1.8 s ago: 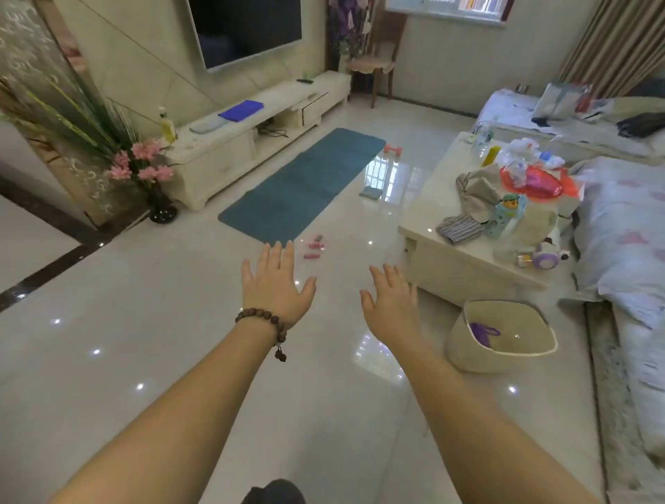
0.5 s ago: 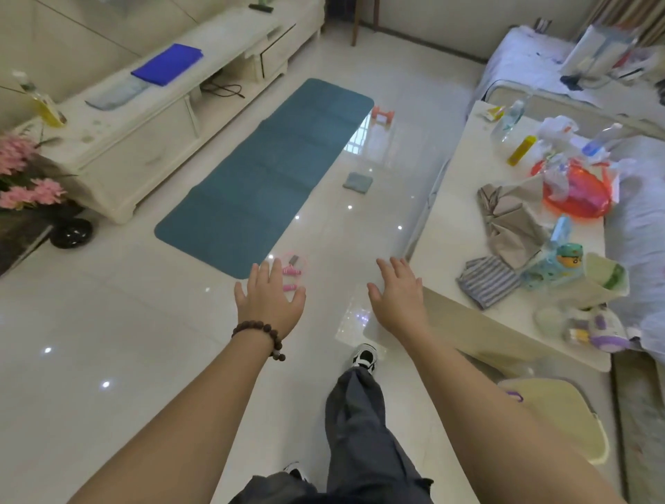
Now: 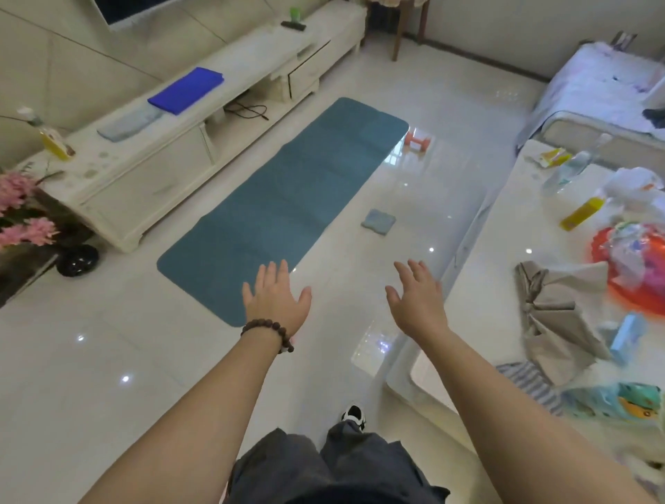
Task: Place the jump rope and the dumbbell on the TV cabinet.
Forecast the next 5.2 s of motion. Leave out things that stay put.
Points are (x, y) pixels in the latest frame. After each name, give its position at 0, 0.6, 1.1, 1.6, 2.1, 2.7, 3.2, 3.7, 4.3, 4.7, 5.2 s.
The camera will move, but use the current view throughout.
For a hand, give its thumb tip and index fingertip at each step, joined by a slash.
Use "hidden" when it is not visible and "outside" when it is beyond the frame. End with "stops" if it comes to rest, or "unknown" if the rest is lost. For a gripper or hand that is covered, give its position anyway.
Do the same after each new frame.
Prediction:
pink jump rope: (290, 324) (290, 324) (290, 324) (290, 324) (290, 324) (287, 323) (280, 298) (269, 227) (319, 142) (389, 116) (451, 77)
left hand: (305, 284)/(280, 258) (311, 205)/(288, 194) (285, 189)/(262, 188) (271, 259)/(252, 270) (283, 316)/(272, 334) (289, 322)/(284, 330) (290, 298)/(282, 298) (277, 228)/(263, 224) (324, 142)/(314, 134) (391, 111)/(384, 101) (455, 70)/(449, 61)
right hand: (391, 282)/(400, 259) (370, 192)/(373, 178) (324, 168)/(322, 160) (286, 223)/(278, 218) (288, 285)/(280, 284) (295, 290)/(287, 290) (295, 278)/(286, 277) (297, 213)/(290, 208) (363, 137)/(362, 129) (436, 118)/(440, 109) (495, 80)/(498, 73)

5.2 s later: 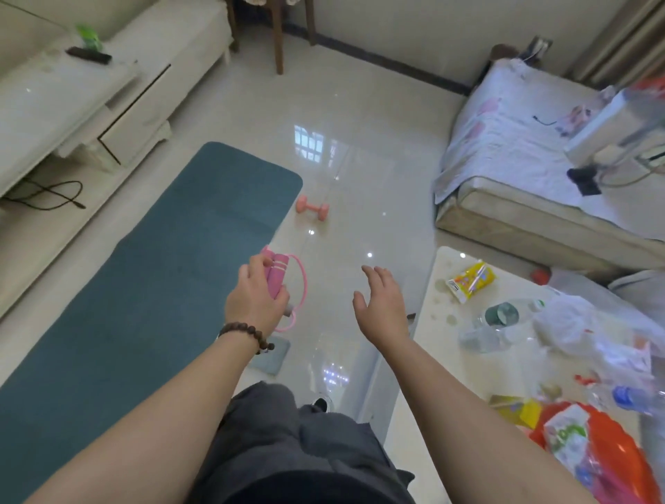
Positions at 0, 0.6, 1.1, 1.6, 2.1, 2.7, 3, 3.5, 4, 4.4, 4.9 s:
pink jump rope: (282, 283) (310, 168) (306, 92) (307, 79) (301, 130) (297, 201) (299, 211) (295, 203) (275, 127) (285, 41) outside
salmon pink dumbbell: (312, 208) (312, 208) (312, 208) (312, 208) (312, 208) (312, 208) (310, 207) (313, 199) (307, 130) (323, 49) outside
left hand: (281, 285)/(268, 265) (311, 171)/(298, 157) (307, 96)/(293, 87) (307, 91)/(292, 88) (302, 142)/(288, 144) (300, 208)/(290, 210) (302, 217)/(293, 220) (300, 210)/(289, 211) (284, 139)/(272, 131) (287, 50)/(273, 44) outside
right hand: (359, 291)/(366, 265) (375, 179)/(377, 165) (352, 95)/(348, 84) (340, 75)/(329, 71) (328, 129)/(319, 128) (314, 199)/(309, 196) (313, 209)/(312, 208) (314, 201)/(315, 200) (308, 131)/(311, 132) (325, 49)/(326, 52) outside

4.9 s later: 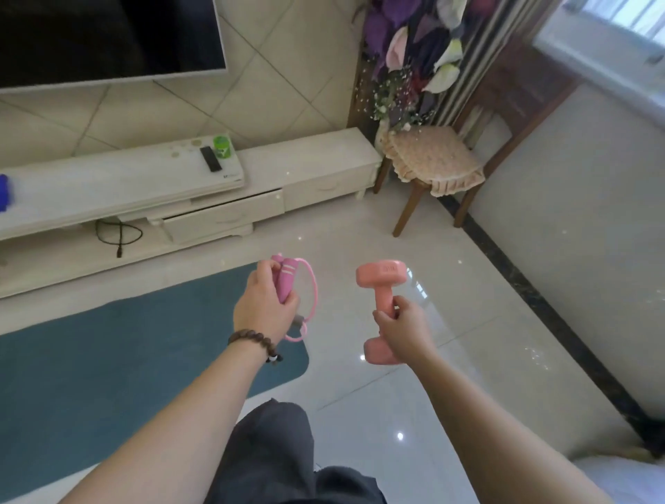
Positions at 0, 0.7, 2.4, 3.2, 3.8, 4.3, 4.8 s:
pink jump rope: (292, 286) (327, 175) (320, 92) (335, 129) (340, 134) (334, 134) (340, 134)
salmon pink dumbbell: (384, 308) (382, 191) (355, 102) (360, 135) stops
left hand: (290, 290)/(280, 272) (327, 182)/(318, 170) (321, 102)/(312, 96) (336, 137)/(333, 130) (340, 139)/(337, 131) (341, 154)/(329, 139) (345, 150)/(338, 136)
right hand: (379, 313)/(383, 316) (382, 196)/(385, 198) (353, 105)/(355, 105) (356, 137)/(361, 140) (359, 134)/(361, 136) (354, 142)/(361, 138) (356, 144)/(359, 140)

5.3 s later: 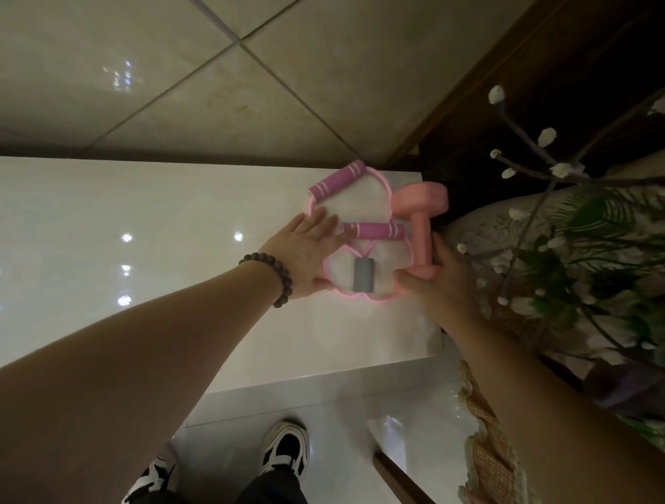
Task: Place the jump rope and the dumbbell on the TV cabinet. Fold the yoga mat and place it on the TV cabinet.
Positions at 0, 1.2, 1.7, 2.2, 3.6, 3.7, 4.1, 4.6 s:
pink jump rope: (361, 230) (346, 223) (349, 222) (349, 222) (349, 222) (349, 222) hidden hidden
left hand: (338, 279)/(352, 222) (305, 274)/(326, 214) (275, 293)/(250, 220) unknown
right hand: (394, 274)/(414, 234) (384, 266)/(413, 239) (362, 303)/(407, 248) unknown

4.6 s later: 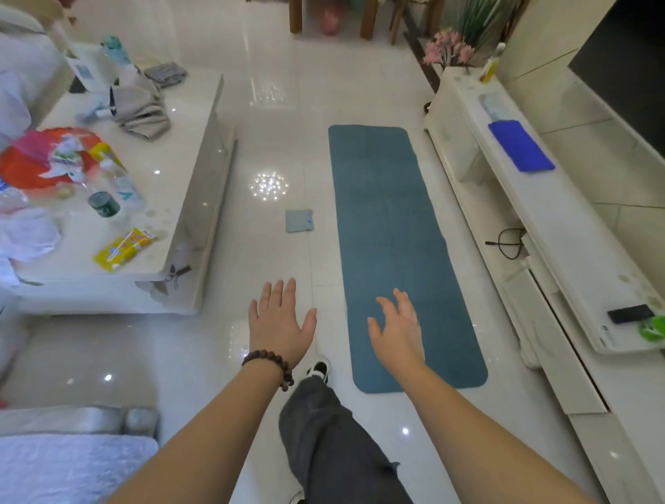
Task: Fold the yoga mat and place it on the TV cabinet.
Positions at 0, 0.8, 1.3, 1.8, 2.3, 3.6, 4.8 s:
teal and green yoga mat: (393, 237) (393, 237) (393, 237) (393, 237) (393, 237) (396, 252) (427, 256)
left hand: (310, 304)/(288, 275) (345, 137)/(342, 122) (366, 125)/(374, 115) (370, 158)/(382, 152) (358, 222)/(369, 217) (371, 249)/(368, 248) (407, 247)/(418, 241)
right hand: (373, 315)/(379, 296) (384, 176)/(394, 173) (380, 176)/(393, 182) (375, 205)/(385, 214) (361, 263)/(369, 269) (370, 262)/(371, 263) (437, 253)/(449, 244)

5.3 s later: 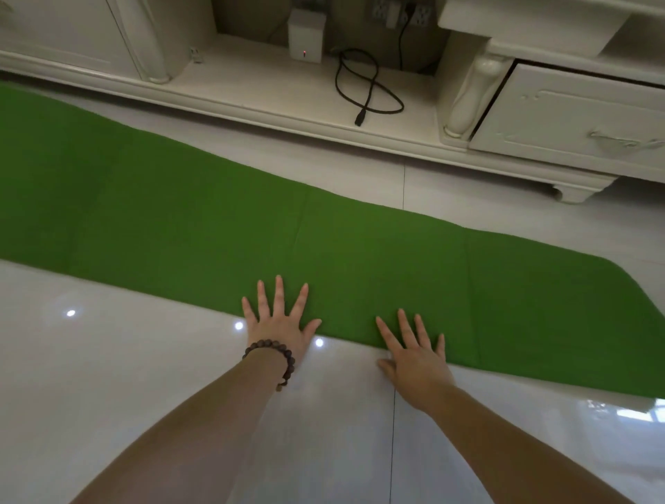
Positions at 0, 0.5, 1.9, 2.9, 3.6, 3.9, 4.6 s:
teal and green yoga mat: (301, 255) (295, 264) (465, 363) (507, 366) (415, 346) (353, 326) (212, 298)
left hand: (320, 314)/(303, 278) (264, 317)/(301, 284) (413, 424)/(390, 353) (406, 417)/(378, 351) (408, 422)/(391, 349) (385, 416)/(378, 356) (201, 427)/(203, 365)
right hand: (379, 353)/(380, 315) (415, 358)/(381, 305) (611, 477)/(654, 468) outside (441, 395)/(466, 362) (400, 389)/(411, 353) (264, 375)/(265, 330)

